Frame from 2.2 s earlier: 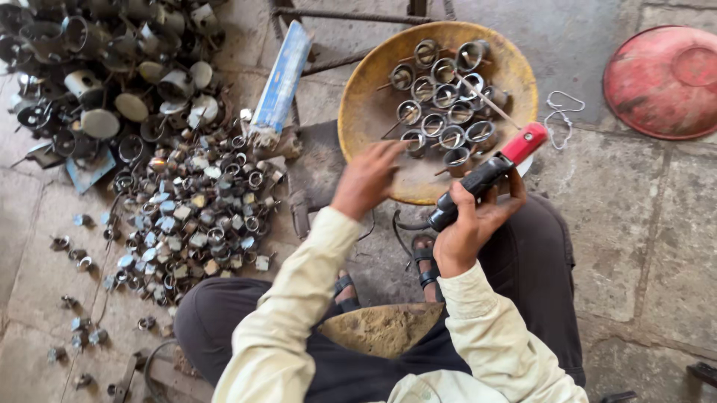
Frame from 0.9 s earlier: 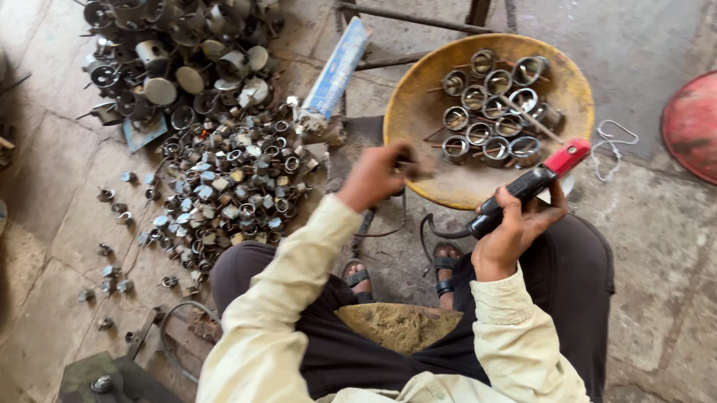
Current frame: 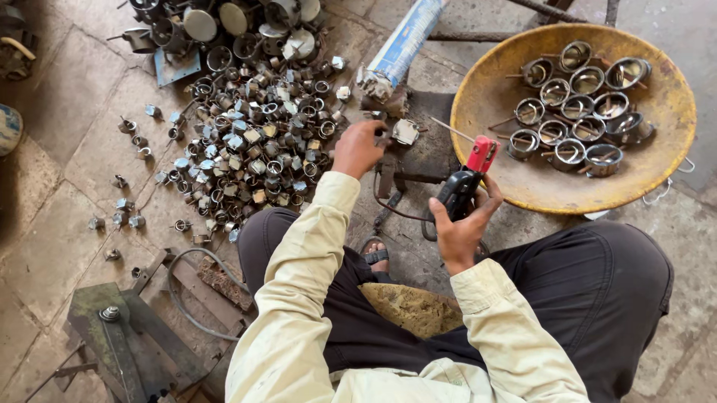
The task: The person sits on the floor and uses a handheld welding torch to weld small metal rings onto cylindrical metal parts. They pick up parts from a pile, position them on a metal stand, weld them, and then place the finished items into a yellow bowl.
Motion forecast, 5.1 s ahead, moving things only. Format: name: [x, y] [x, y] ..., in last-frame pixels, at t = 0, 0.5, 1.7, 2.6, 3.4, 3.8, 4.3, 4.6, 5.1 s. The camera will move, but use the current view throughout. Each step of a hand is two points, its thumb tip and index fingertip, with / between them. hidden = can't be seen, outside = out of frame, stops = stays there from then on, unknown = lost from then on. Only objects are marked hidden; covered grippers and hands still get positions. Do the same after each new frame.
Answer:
red and black welding electrode holder: [465, 182] [458, 183] [459, 182] [489, 184] [459, 179] [459, 182] [458, 181] [466, 183] [439, 181]
right hand: [435, 200]/[486, 176] [426, 205]/[478, 177] [427, 206]/[475, 176] [454, 203]/[511, 180] [429, 205]/[477, 175] [431, 205]/[481, 176] [430, 207]/[476, 176] [435, 203]/[483, 178] [425, 212]/[459, 183]

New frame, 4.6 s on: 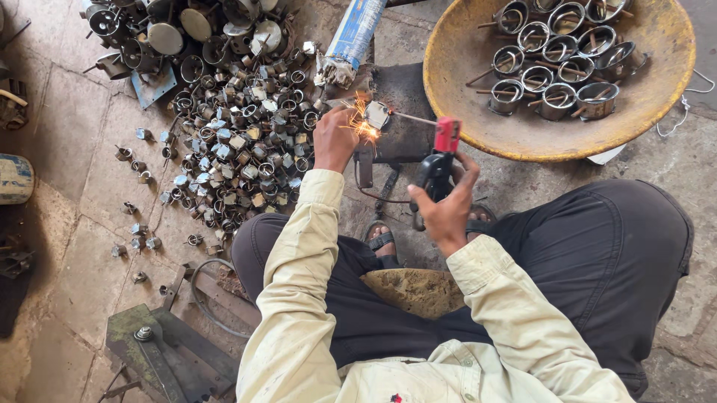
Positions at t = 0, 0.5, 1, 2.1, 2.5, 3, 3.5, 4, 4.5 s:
red and black welding electrode holder: [440, 161] [412, 164] [430, 164] [431, 164] [429, 164] [430, 167] [427, 166] [428, 167] [441, 169]
right hand: [413, 187]/[457, 153] [406, 197]/[430, 163] [407, 195]/[448, 158] [407, 191]/[448, 157] [404, 193]/[445, 157] [404, 195]/[446, 161] [403, 193]/[442, 160] [402, 193]/[442, 159] [406, 191]/[461, 157]

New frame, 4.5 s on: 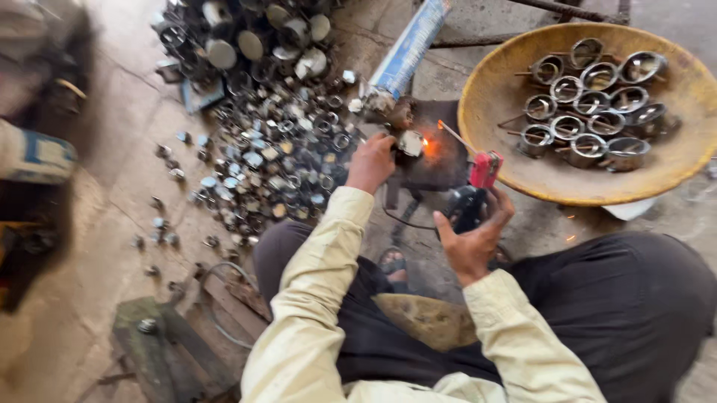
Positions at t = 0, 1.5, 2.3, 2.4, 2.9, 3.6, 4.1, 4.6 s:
red and black welding electrode holder: [473, 195] [634, 198] [649, 207] [642, 206] [513, 182] [463, 187] [454, 185] [453, 184]
small capped metal cylinder with pin: [537, 139] [537, 139] [537, 139] [533, 171] [395, 137] [408, 139] stops
left hand: [387, 151]/[391, 140] [509, 224]/[529, 209] [516, 174]/[538, 158] [512, 177]/[525, 165] [382, 147]/[381, 141] [381, 143]/[383, 134] [386, 149]/[391, 137] [387, 151]/[394, 141]
right hand: [435, 212]/[495, 185] [604, 208]/[651, 199] [634, 210]/[678, 194] [631, 210]/[669, 193] [479, 201]/[535, 178] [433, 212]/[478, 180] [429, 212]/[473, 179] [425, 212]/[468, 176]

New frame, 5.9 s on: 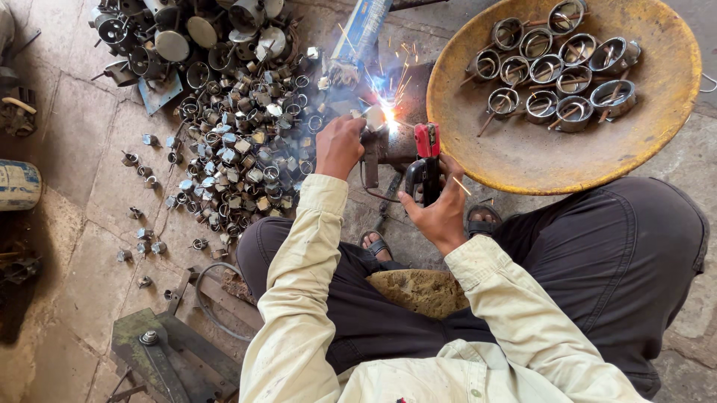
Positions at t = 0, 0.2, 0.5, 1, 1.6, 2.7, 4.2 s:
red and black welding electrode holder: [426, 163] [425, 163] [425, 164] [433, 162] [426, 163] [464, 153] [616, 146]
small capped metal cylinder with pin: [503, 103] [503, 103] [503, 103] [503, 103] [503, 103] [503, 103] [492, 116]
left hand: [356, 137]/[363, 126] [355, 137]/[362, 129] [357, 135]/[362, 128] [355, 133]/[364, 124] [355, 138]/[364, 125] [350, 139]/[355, 132] [448, 131]/[470, 97]
right hand: [402, 193]/[441, 155] [402, 193]/[441, 155] [401, 192]/[441, 153] [403, 189]/[449, 155] [400, 193]/[442, 155] [435, 173]/[483, 142] [603, 148]/[640, 135]

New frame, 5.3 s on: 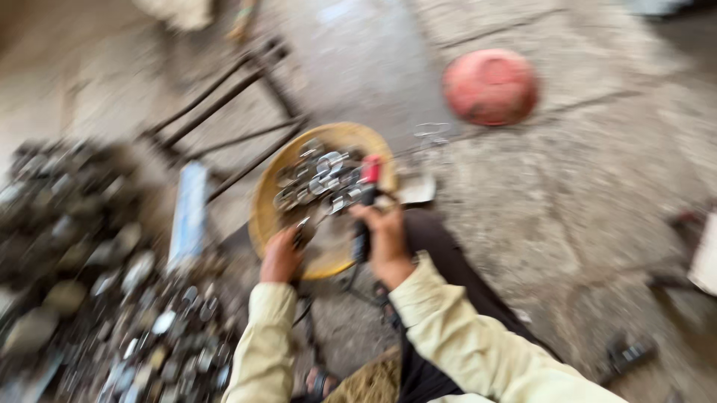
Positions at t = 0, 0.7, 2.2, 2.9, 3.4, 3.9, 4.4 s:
red and black welding electrode holder: [365, 205] [366, 211] [295, 266] [289, 271] [290, 270] stops
small capped metal cylinder with pin: [301, 234] [244, 264] [250, 257] stops
left hand: [302, 249]/[301, 225] [245, 269]/[247, 262] [241, 279]/[240, 270] [241, 272]/[245, 268] stops
right hand: [357, 211]/[365, 199] [358, 217]/[374, 195] [291, 298]/[302, 254] [287, 303]/[295, 257] [287, 301]/[296, 256] stops

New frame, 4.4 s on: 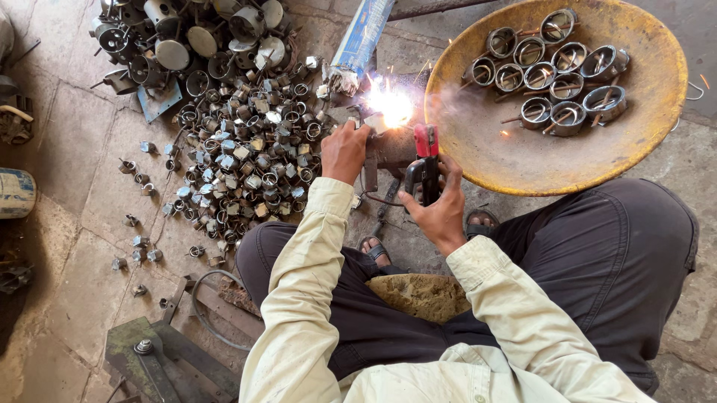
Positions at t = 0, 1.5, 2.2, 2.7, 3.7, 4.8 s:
red and black welding electrode holder: [425, 165] [431, 164] [427, 164] [427, 162] [456, 153] [539, 163]
left hand: [358, 135]/[365, 130] [359, 138]/[367, 131] [358, 137]/[364, 131] [359, 137]/[365, 132] [354, 142]/[347, 131] [457, 119]/[486, 84]
right hand: [402, 193]/[439, 155] [406, 189]/[450, 153] [403, 193]/[445, 154] [405, 191]/[445, 152] [428, 176]/[475, 147] [558, 165]/[546, 147]

